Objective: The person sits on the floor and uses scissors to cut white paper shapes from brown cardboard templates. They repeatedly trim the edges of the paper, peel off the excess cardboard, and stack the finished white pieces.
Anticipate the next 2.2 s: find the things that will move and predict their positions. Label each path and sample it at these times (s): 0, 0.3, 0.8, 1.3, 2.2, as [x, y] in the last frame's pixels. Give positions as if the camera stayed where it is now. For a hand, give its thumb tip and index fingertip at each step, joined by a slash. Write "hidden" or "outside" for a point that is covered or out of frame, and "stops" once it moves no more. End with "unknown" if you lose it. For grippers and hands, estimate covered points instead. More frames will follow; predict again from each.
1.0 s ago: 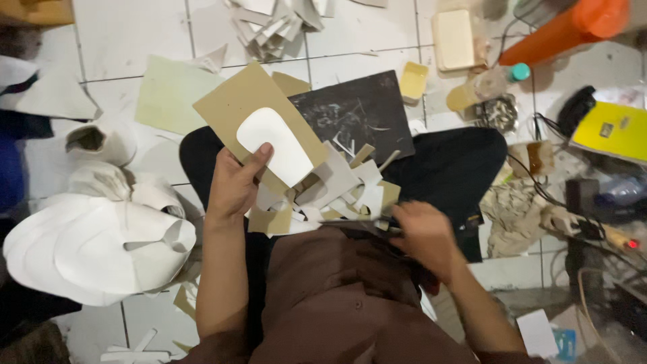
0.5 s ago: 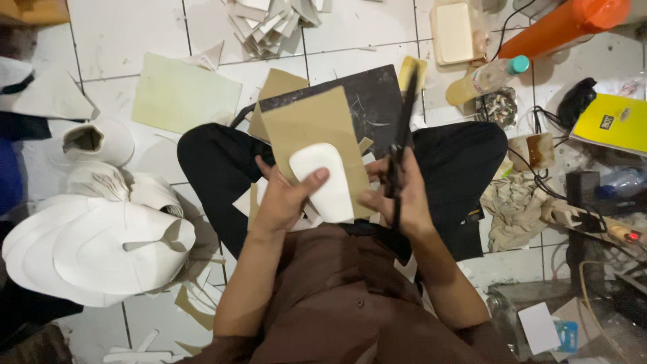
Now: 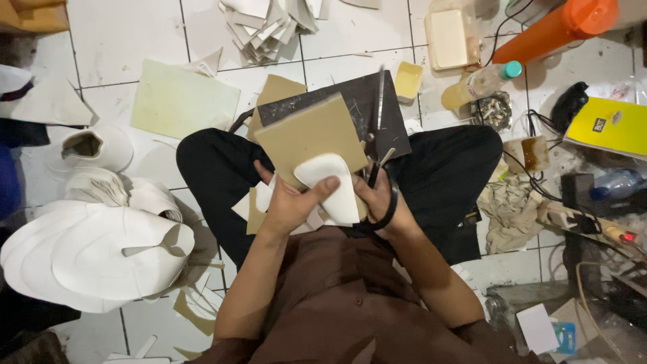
brown cardboard sheet with white paper shape: [315, 158] [282, 131] [316, 155] [324, 160] [327, 180]
large black scissors: [378, 160] [360, 212] [364, 215] [362, 215] [365, 229]
left hand: [337, 181]/[328, 151] [296, 149]/[286, 122] [330, 169]/[316, 142] [329, 170]/[322, 155] [338, 196]/[317, 192]
right hand: [342, 171]/[336, 156] [365, 247]/[352, 235] [370, 250]/[339, 207] [380, 255]/[346, 242] [383, 274]/[357, 250]

